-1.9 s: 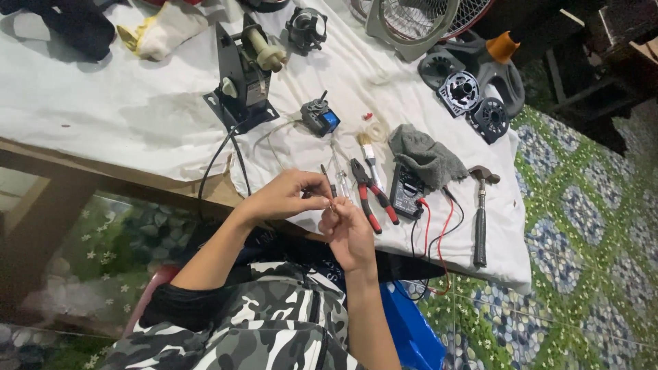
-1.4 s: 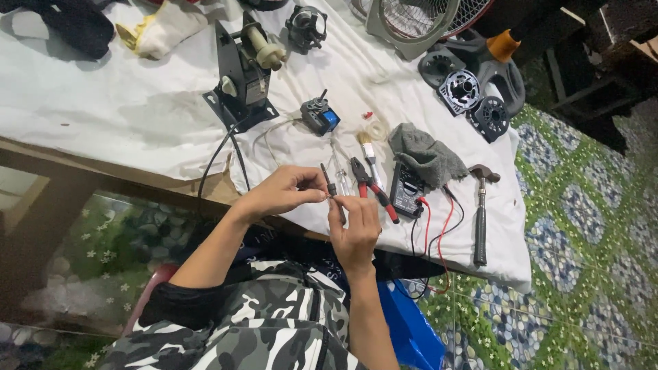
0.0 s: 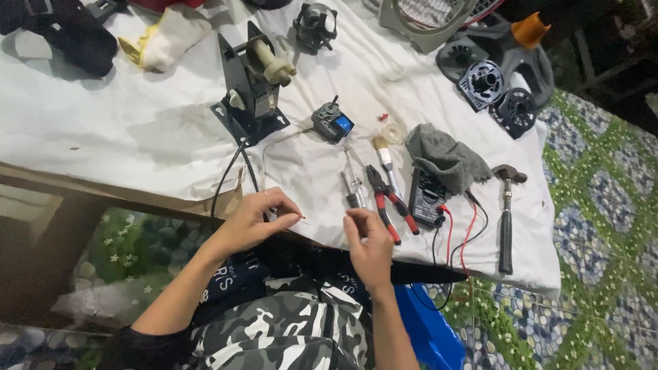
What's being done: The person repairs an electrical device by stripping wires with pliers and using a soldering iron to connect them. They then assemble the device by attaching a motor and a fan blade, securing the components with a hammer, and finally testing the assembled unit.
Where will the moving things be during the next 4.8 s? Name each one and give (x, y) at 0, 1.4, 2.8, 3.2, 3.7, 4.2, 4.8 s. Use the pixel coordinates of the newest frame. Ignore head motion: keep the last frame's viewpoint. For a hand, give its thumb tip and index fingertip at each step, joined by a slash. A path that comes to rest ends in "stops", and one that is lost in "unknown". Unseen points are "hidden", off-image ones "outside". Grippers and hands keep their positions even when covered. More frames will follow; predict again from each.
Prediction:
black metal bracket with cream roller: (252, 87) (252, 87) (252, 87) (253, 90) (286, 140) (297, 172) (288, 170)
beige sleeved lead wire: (264, 170) (263, 188) (298, 184) (306, 190) (378, 168) (328, 209) (306, 219)
left hand: (301, 220)/(302, 216) (230, 165)/(226, 154) (235, 97)/(220, 54) (265, 95)/(278, 40) (298, 160)/(323, 97) (314, 188)/(325, 140) (260, 203)/(249, 177)
right hand: (345, 218)/(345, 214) (296, 266)/(294, 255) (364, 209)/(362, 209) (376, 196)/(377, 196) (452, 155)/(451, 156) (342, 205)/(341, 203) (309, 227)/(308, 222)

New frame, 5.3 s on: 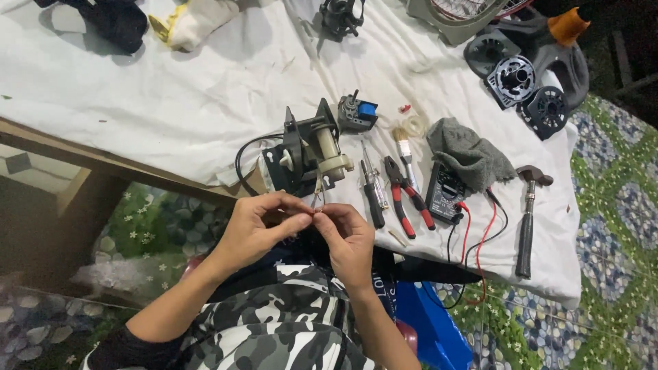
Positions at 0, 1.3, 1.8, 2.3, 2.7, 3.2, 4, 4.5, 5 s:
red and black pliers: (403, 191) (403, 191) (403, 191) (405, 188) (432, 198) (383, 244) (370, 240) stops
beige sleeved lead wire: (315, 200) (336, 203) (336, 193) (333, 191) (325, 189) (321, 193) stops
left hand: (314, 220)/(313, 207) (339, 250)/(343, 249) (362, 266)/(358, 262) (377, 221)/(376, 217) (374, 210)/(372, 208) (369, 212)/(368, 214) (369, 220)/(368, 223) stops
right hand: (316, 214)/(318, 208) (340, 248)/(339, 242) (362, 258)/(362, 260) (394, 216)/(406, 206) (435, 217)/(427, 213) (376, 273)/(381, 279) (364, 264)/(367, 271) (369, 257)/(358, 252) (372, 261)/(356, 257)

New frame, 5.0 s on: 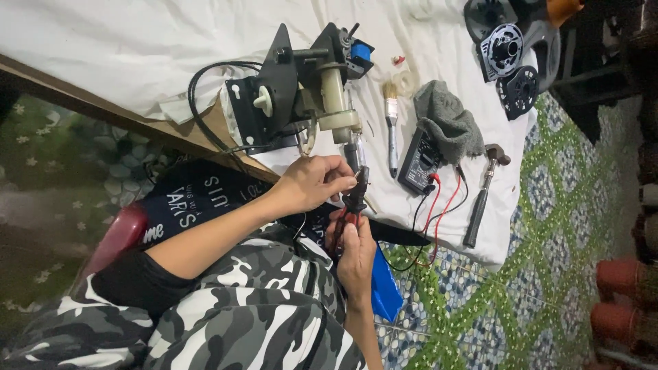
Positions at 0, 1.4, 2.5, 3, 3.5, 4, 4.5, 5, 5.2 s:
red and black pliers: (354, 206) (354, 208) (386, 161) stops
right hand: (352, 225)/(332, 219) (344, 228)/(338, 231) (375, 191)/(393, 176) (351, 193)/(351, 192) (351, 200)/(353, 216) (356, 201)/(361, 198) (353, 195)/(353, 209) (371, 197)/(365, 192) (387, 204)/(383, 197)

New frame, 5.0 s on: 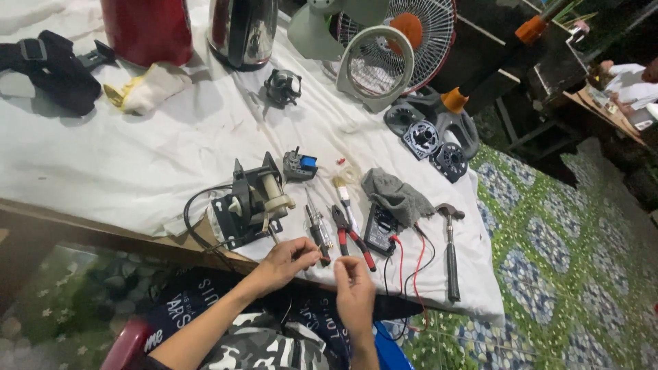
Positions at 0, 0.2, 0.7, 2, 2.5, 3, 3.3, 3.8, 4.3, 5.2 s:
red and black pliers: (347, 233) (347, 233) (346, 233) (353, 305) (345, 306) (343, 309) (355, 299) (336, 270) (351, 284) (350, 252)
beige sleeved lead wire: (275, 237) (273, 234) (273, 234) (273, 238) (272, 240) (271, 240) (302, 251) (321, 167) (309, 157) (286, 140)
left hand: (319, 255)/(318, 262) (318, 247)/(317, 255) (317, 249)/(318, 252) (319, 265)/(312, 275) (318, 272)/(311, 279) (320, 274)/(315, 277) (304, 260)/(325, 280) (327, 163)/(340, 189) (307, 116)/(318, 140) (303, 144)/(314, 168)
right hand: (337, 265)/(333, 263) (351, 267)/(348, 263) (342, 259)/(357, 249) (344, 330)/(358, 329) (340, 328)/(352, 326) (340, 329)/(350, 329) (354, 321)/(348, 322) (339, 282)/(334, 292) (351, 300)/(339, 301) (336, 273)/(349, 278)

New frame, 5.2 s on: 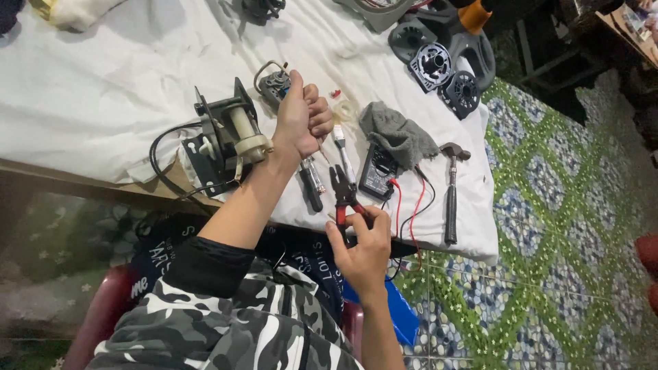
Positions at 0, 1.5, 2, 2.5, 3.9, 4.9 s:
red and black pliers: (345, 200) (330, 207) (334, 199) (336, 202) (398, 215) (336, 169)
beige sleeved lead wire: (269, 66) (310, 149) (299, 151) (298, 153) (295, 156) (296, 166)
left hand: (290, 72)/(304, 103) (313, 143)/(306, 141) (318, 154)/(312, 151) (320, 163)/(316, 160) (296, 151)/(295, 151) (310, 168)/(308, 166)
right hand: (330, 223)/(344, 228) (335, 220)/(326, 226) (337, 210)/(328, 217) (325, 210)/(324, 214) (389, 218)/(391, 220) (329, 184)/(327, 186)

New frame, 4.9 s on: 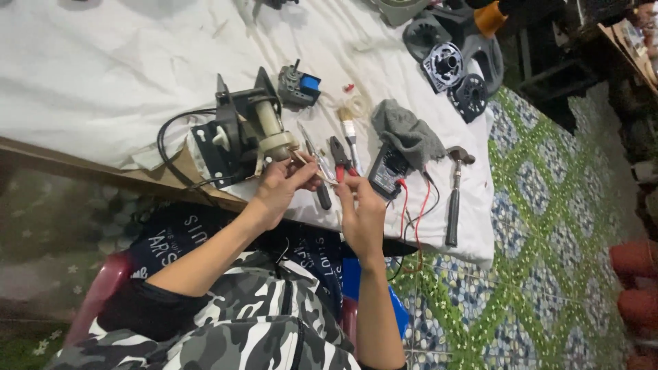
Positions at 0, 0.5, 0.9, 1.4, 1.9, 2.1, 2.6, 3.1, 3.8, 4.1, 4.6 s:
black metal bracket with cream roller: (245, 129) (245, 129) (230, 117) (230, 17) (243, 23) (244, 28) (242, 31) (239, 27) (240, 21) outside (229, 7)
small motor with blue coil: (299, 87) (299, 87) (299, 87) (299, 87) (298, 83) (298, 83) (314, 78) (343, 48) outside stops
beige sleeved lead wire: (305, 162) (285, 138) (267, 116) stops
left hand: (319, 165)/(316, 162) (261, 219)/(240, 222) (225, 152)/(214, 83) (217, 48)/outside (240, 58)/outside (237, 68)/outside (239, 64)/outside (241, 64)/outside (231, 49)/outside (216, 17)/outside (242, 43)/outside
right hand: (338, 184)/(336, 185) (377, 155)/(382, 157) (356, 172)/(368, 156) (315, 117)/(332, 79) (300, 111)/(305, 72) (301, 111)/(303, 75) (302, 106)/(322, 81) (330, 71)/(355, 50) (271, 73)/(279, 33) (278, 60)/(288, 20) outside

